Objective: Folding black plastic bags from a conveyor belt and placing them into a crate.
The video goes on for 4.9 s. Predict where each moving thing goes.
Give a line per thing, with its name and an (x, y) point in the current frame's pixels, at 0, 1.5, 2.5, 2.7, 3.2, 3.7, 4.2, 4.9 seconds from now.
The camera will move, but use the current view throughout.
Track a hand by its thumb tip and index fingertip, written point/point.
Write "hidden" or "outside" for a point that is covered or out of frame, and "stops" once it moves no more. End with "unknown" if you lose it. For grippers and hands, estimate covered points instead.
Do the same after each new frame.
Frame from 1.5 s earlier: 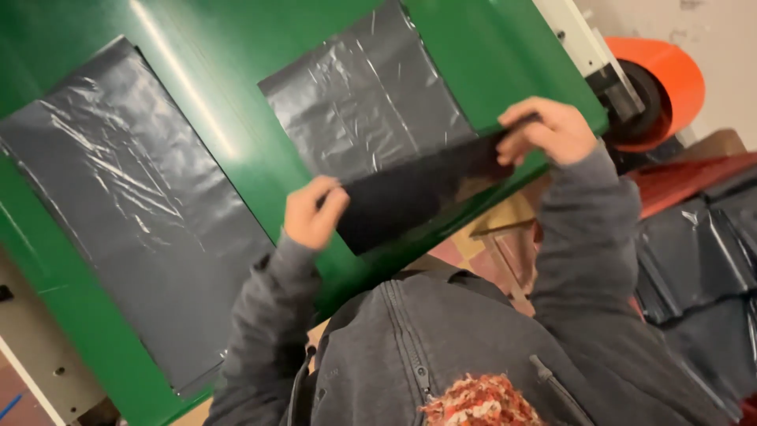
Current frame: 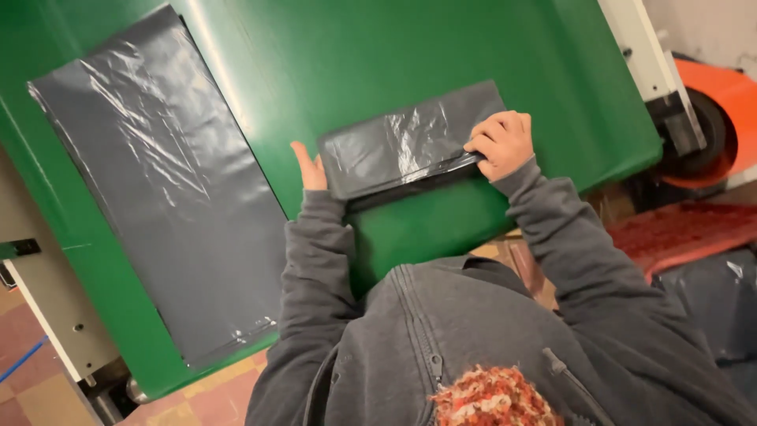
black plastic bag: (410, 142) (458, 152) (374, 247) stops
black plastic bag: (166, 189) (166, 189) (198, 265) (162, 281) (90, 294) (133, 226) (102, 207) (93, 227)
left hand: (299, 144)/(346, 131) (410, 137)/(419, 170) (307, 341)/(281, 293) (288, 334)/(274, 305) (145, 399)/(147, 379) (63, 194)/(50, 194) (106, 194)/(133, 186) (121, 267)/(98, 246)
right hand: (475, 150)/(471, 146) (474, 195)/(465, 191) (343, 317)/(332, 274) (309, 348)/(291, 298) (301, 325)/(293, 319) (180, 146)/(182, 135) (181, 142)/(179, 128) (206, 243)/(182, 224)

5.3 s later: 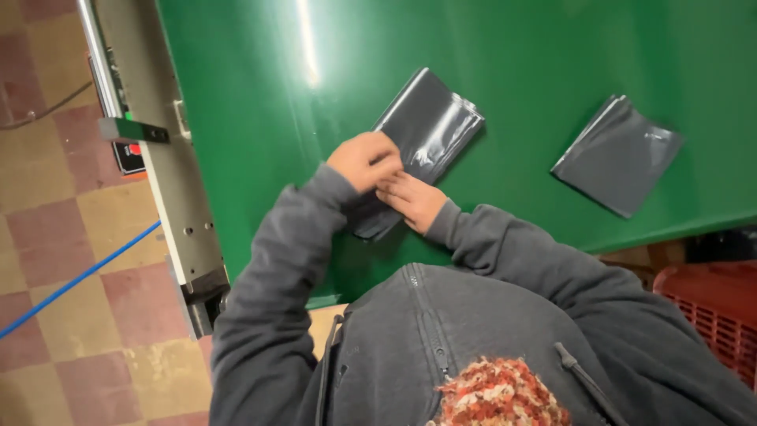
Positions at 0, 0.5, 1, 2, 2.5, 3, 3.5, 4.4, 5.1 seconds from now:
black plastic bag: (617, 156) (617, 156) (538, 64) outside outside hidden hidden hidden hidden
black plastic bag: (416, 142) (401, 124) (514, 77) outside outside hidden hidden hidden hidden
black plastic bag: hidden hidden hidden hidden hidden outside (551, 78) (482, 111) (446, 85)
left hand: (395, 163)/(393, 165) (380, 117)/(354, 110) (499, 64)/(476, 58) outside (672, 222)/(676, 218) (554, 212)/(551, 197) (510, 212)/(521, 174) (401, 100)/(402, 97) (422, 67)/(402, 46)
right hand: (407, 211)/(380, 193) (418, 138)/(410, 140) (545, 73)/(586, 40) outside outside unknown

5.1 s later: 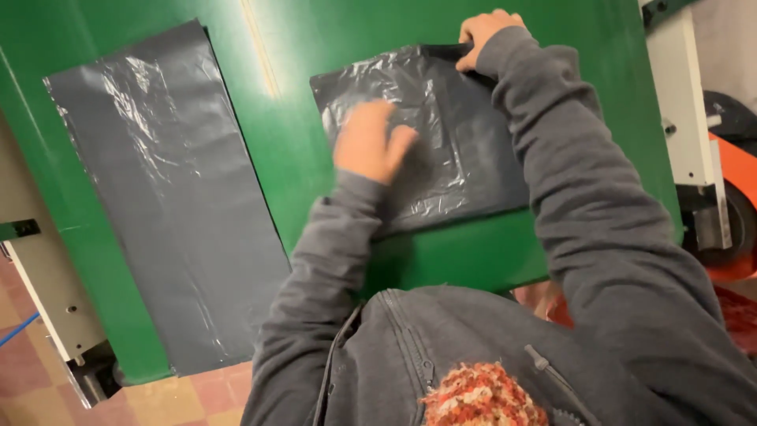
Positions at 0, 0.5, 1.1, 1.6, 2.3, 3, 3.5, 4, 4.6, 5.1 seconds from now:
black plastic bag: (426, 140) (440, 166) (468, 165) (483, 162) (494, 180) (456, 235) stops
black plastic bag: (166, 201) (166, 201) (166, 201) (166, 201) (166, 201) (200, 219) (219, 222) (244, 180) (226, 178) (258, 199)
left hand: (402, 125)/(385, 102) (314, 152)/(369, 144) (451, 181)/(442, 140) (433, 217)/(429, 209) (439, 184)/(423, 163) (268, 302)/(261, 291) (166, 258)/(160, 248) (171, 129)/(157, 125) (136, 149)/(205, 146) (232, 240)/(223, 220)
right hand: (458, 64)/(469, 37) (515, 181)/(512, 178) (433, 166)/(445, 122) (443, 222)/(439, 187) (516, 208)/(527, 194) (303, 310)/(282, 282) (342, 227)/(345, 217) (276, 126)/(282, 91) (286, 162)/(276, 154) (303, 235)/(287, 209)

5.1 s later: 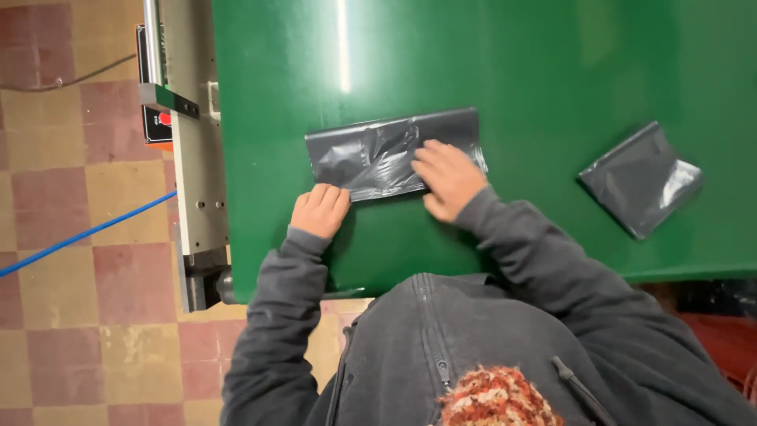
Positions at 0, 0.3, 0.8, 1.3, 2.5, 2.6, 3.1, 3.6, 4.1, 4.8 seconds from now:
black plastic bag: (640, 180) (640, 180) (640, 180) (631, 92) outside outside outside hidden hidden hidden
black plastic bag: (396, 154) (421, 186) (407, 147) (593, 98) outside outside outside outside hidden hidden
black plastic bag: hidden hidden hidden hidden hidden hidden hidden outside outside (531, 117)
left hand: (350, 207)/(343, 187) (394, 191)/(399, 198) (376, 142)/(358, 141) (553, 87)/(540, 77) outside outside (576, 174)/(574, 163) (584, 213)/(590, 195) (570, 235)/(584, 190) (527, 240)/(534, 230)
right hand: (428, 193)/(414, 166) (425, 236)/(405, 228) (429, 149)/(428, 157) (612, 94)/(648, 76) outside outside outside outside outside (743, 177)/(714, 182)

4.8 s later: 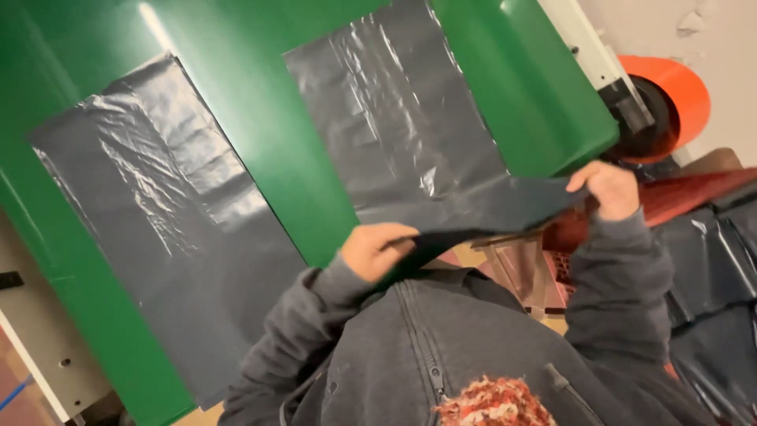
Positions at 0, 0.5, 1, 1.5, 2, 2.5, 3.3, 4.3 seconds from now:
black plastic bag: (408, 136) (384, 94) (386, 89) (399, 96) (406, 103) (415, 120) (444, 121) (395, 175)
black plastic bag: (172, 225) (172, 225) (172, 225) (172, 225) (172, 225) (172, 225) (172, 225) (209, 196)
left hand: (407, 244)/(412, 234) (300, 57)/(298, 61) (361, 57)/(345, 47) (301, 97)/(341, 98) (404, 118)/(387, 81) (389, 177)/(386, 173) (413, 102)/(399, 104) (150, 336)/(145, 324)
right hand: (586, 175)/(570, 184) outside (401, 16)/outside (459, 101)/(449, 95) (385, 112)/(390, 72) (398, 182)/(386, 144) (466, 129)/(457, 130) (287, 283)/(281, 275)

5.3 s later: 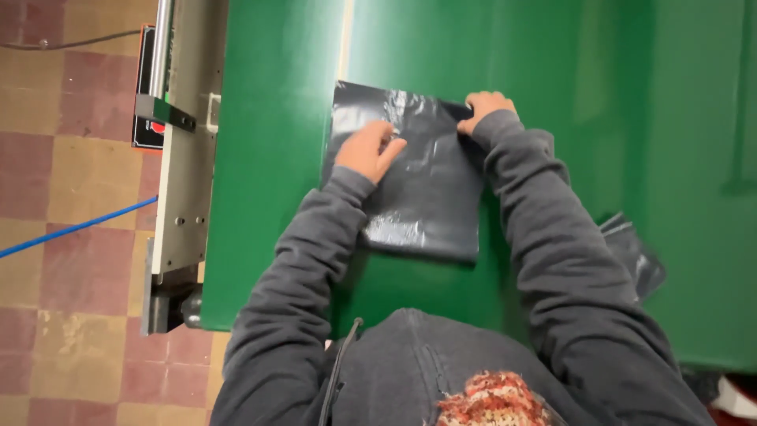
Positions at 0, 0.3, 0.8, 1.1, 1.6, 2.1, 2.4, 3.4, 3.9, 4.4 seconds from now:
black plastic bag: (633, 257) (633, 257) (633, 257) (633, 257) (633, 257) (633, 257) (677, 172) outside hidden hidden
black plastic bag: (406, 172) (399, 178) (419, 188) (433, 234) (427, 205) (540, 178) (578, 154) outside hidden hidden
left hand: (391, 134)/(381, 122) (307, 125)/(363, 135) (367, 234)/(371, 220) (423, 248)/(424, 248) (424, 209)/(403, 205) (568, 187)/(552, 177) (610, 142)/(588, 132) outside (641, 311)/(658, 303) (603, 309)/(613, 290)
right hand: (458, 126)/(468, 105) (466, 190)/(460, 184) (445, 248)/(440, 218) (441, 296)/(421, 282) (456, 222)/(458, 231) (605, 197)/(648, 183) (661, 168)/(712, 151) outside outside unknown

